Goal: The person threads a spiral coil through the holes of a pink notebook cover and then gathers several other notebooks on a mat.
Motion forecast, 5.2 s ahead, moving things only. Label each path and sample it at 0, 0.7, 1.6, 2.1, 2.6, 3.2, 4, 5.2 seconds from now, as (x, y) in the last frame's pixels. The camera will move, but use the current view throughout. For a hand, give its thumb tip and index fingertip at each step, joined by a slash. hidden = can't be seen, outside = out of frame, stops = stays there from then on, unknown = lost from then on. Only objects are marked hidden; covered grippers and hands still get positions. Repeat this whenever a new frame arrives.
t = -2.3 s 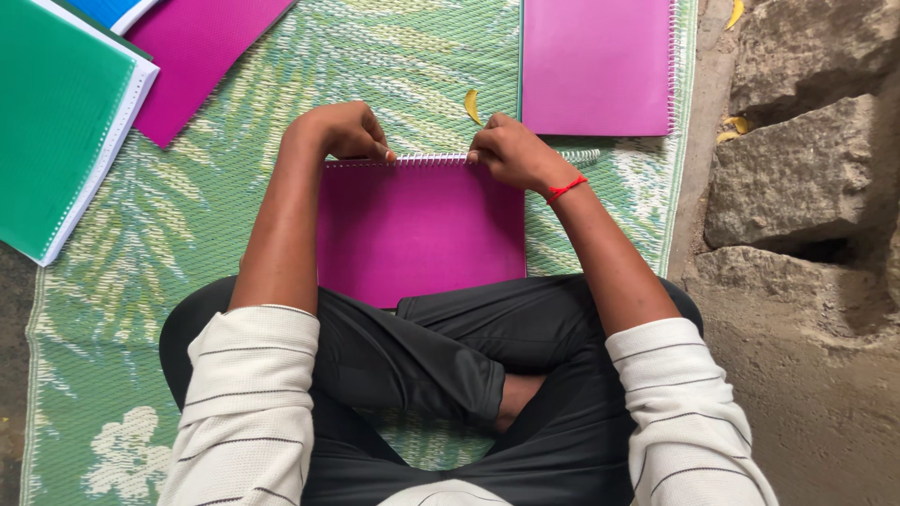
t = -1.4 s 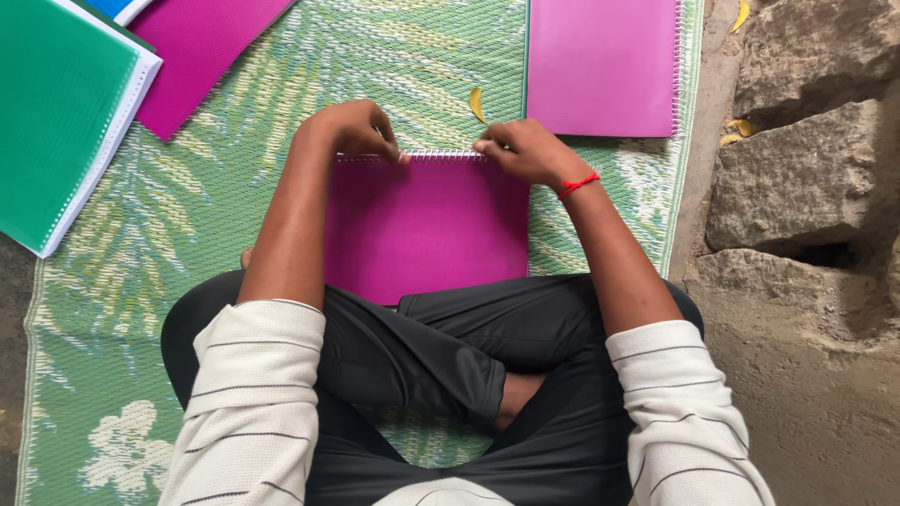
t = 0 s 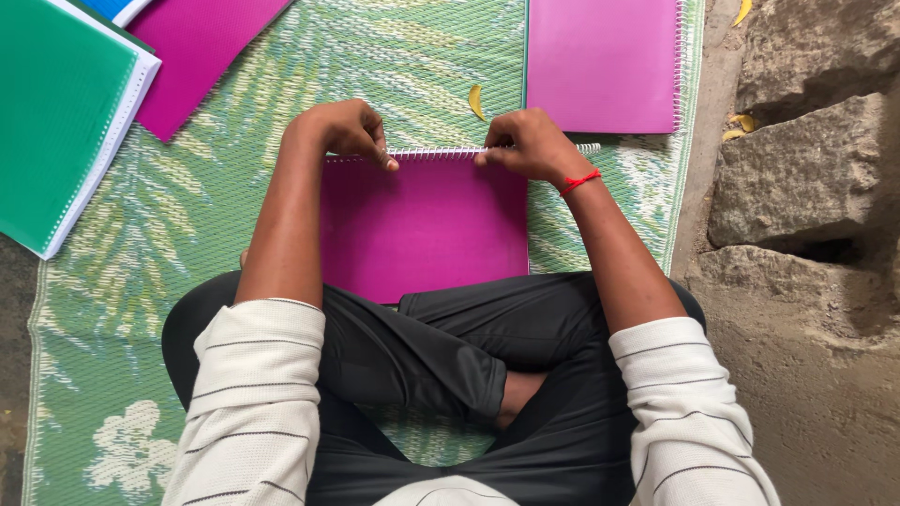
left hand: (391, 171)/(372, 156) (386, 175)/(368, 163) (383, 168)/(375, 159) (398, 156)/(377, 151) (397, 155)/(361, 160) (390, 143)/(364, 149) (379, 171)/(373, 155) (396, 147)/(363, 151)

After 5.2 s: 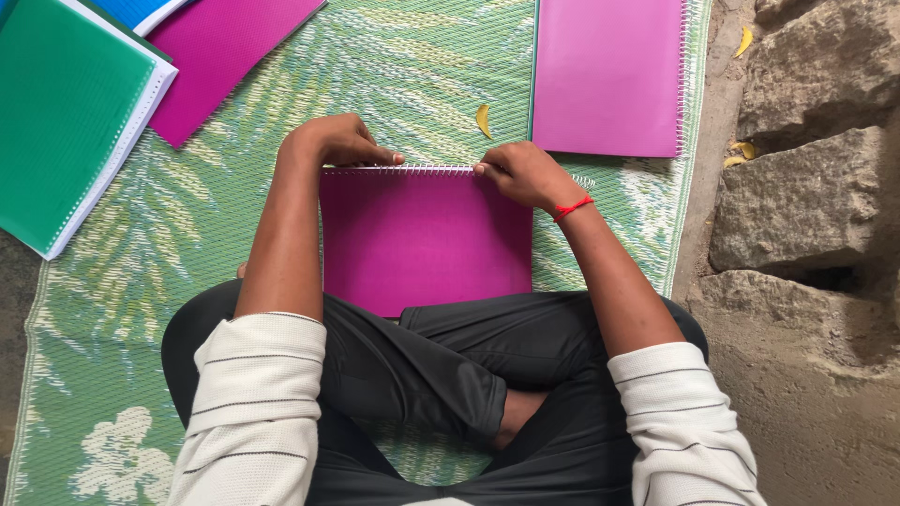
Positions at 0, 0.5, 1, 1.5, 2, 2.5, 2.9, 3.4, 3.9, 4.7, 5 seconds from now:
white spiral coil: (471, 170) (473, 172) (472, 168) (473, 168) (474, 169) (474, 169) (476, 168) (484, 169) (483, 167) (494, 170) (494, 173)
left hand: (399, 165)/(367, 167) (390, 183)/(371, 171) (389, 165)/(369, 162) (373, 176)/(378, 166) (370, 176)/(375, 165) (375, 174)/(377, 164) (384, 181)/(378, 161) (386, 167)/(373, 161) (387, 172)/(380, 160) (394, 164)/(391, 161) (389, 182)/(385, 167)
right hand: (477, 170)/(484, 171) (473, 180)/(482, 169) (477, 168)/(487, 170) (476, 172)/(487, 169) (476, 173)/(488, 168) (476, 173)/(488, 169) (476, 175)/(488, 168) (534, 155)/(542, 173) (504, 177)/(503, 164) (526, 178)/(519, 171) (540, 179)/(524, 180)

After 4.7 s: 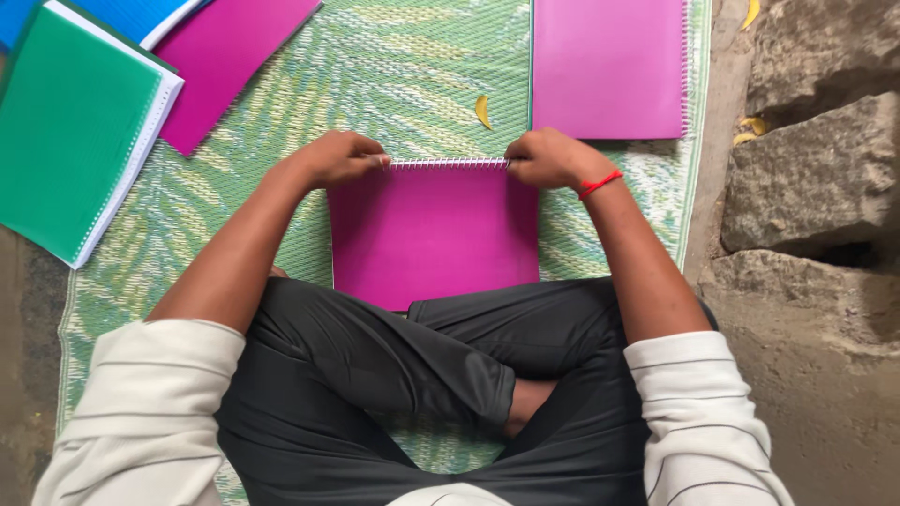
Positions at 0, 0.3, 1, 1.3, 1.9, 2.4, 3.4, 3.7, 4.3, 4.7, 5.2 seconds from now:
left hand: (385, 163)/(384, 159) (382, 180)/(378, 165) (377, 167)/(380, 164) (375, 167)/(377, 165) (370, 157)/(378, 151) (372, 154)/(385, 150) (366, 177)/(378, 157) (376, 173)/(382, 169) (378, 174)/(378, 168) (384, 174)/(380, 165) (384, 182)/(370, 168)
right hand: (516, 170)/(510, 164) (530, 170)/(515, 172) (533, 178)/(519, 174) (526, 177)/(511, 171) (519, 165)/(499, 157) (521, 157)/(498, 149) (509, 148)/(531, 163) (514, 160)/(521, 159) (512, 175)/(516, 158) (512, 167)/(513, 163) (532, 151)/(541, 166)

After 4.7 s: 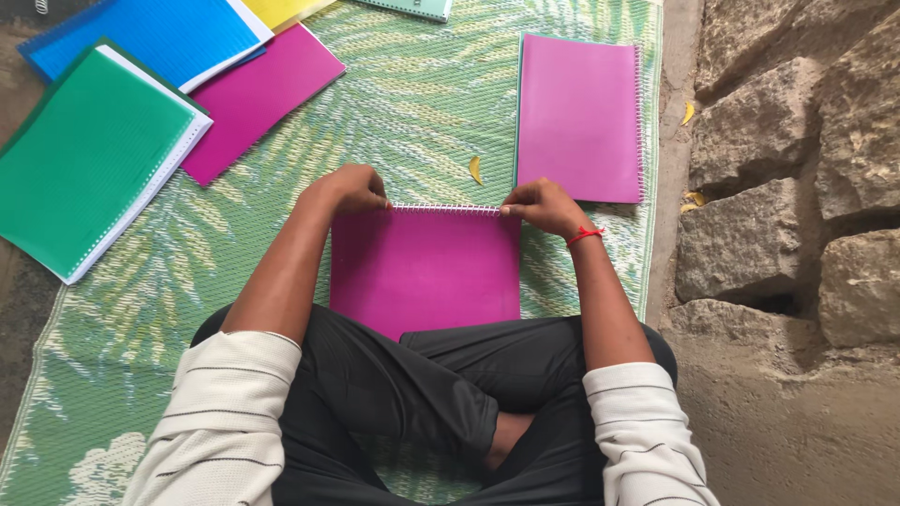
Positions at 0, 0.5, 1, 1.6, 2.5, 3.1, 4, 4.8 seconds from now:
left hand: (387, 209)/(384, 201) (386, 216)/(374, 203) (384, 204)/(376, 201) (375, 208)/(374, 202) (373, 203)/(375, 200) stops
right hand: (503, 212)/(503, 208) (521, 200)/(527, 213) (532, 221)/(529, 206) (529, 204)/(532, 219) (519, 211)/(523, 204) (525, 210)/(528, 204) (526, 215)/(526, 206) (519, 192)/(542, 211)

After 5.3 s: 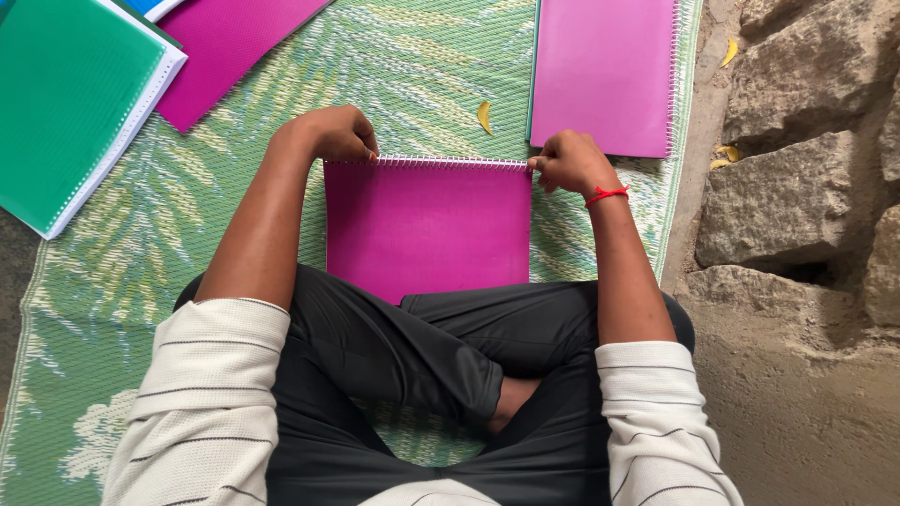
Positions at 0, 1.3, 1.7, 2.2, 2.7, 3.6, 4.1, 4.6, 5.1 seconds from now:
right hand: (529, 161)/(541, 173) (531, 163)/(533, 163) (530, 168)/(530, 155) (531, 157)/(541, 167) (535, 175)/(539, 154) (531, 165)/(540, 154) (530, 169)/(539, 153) (529, 165)/(539, 158) (533, 154)/(545, 161)

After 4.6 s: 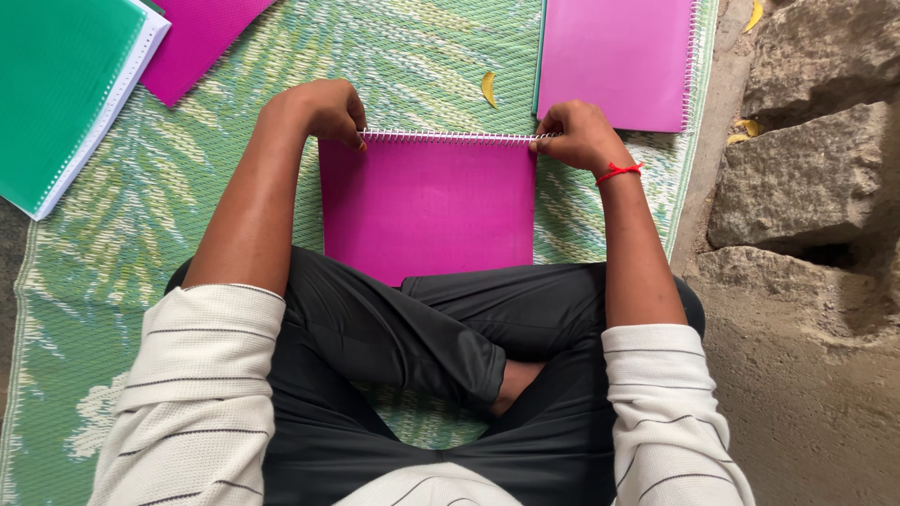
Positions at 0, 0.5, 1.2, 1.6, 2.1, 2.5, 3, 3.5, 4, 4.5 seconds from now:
left hand: (359, 151)/(358, 135) (359, 148)/(358, 135) (359, 151)/(359, 131) (359, 148)/(360, 131) (355, 148)/(361, 126) (356, 148)/(360, 130) (357, 138)/(360, 130) (360, 136)/(359, 127) (360, 135)/(358, 124) (362, 125)/(359, 120)
right hand: (534, 146)/(544, 139) (537, 135)/(550, 142) (540, 140)/(553, 146) (539, 132)/(554, 143) (550, 127)/(560, 149) (551, 151)/(561, 127) (547, 145)/(561, 130) (553, 128)/(565, 131) (560, 116)/(569, 139) (564, 113)/(572, 144)

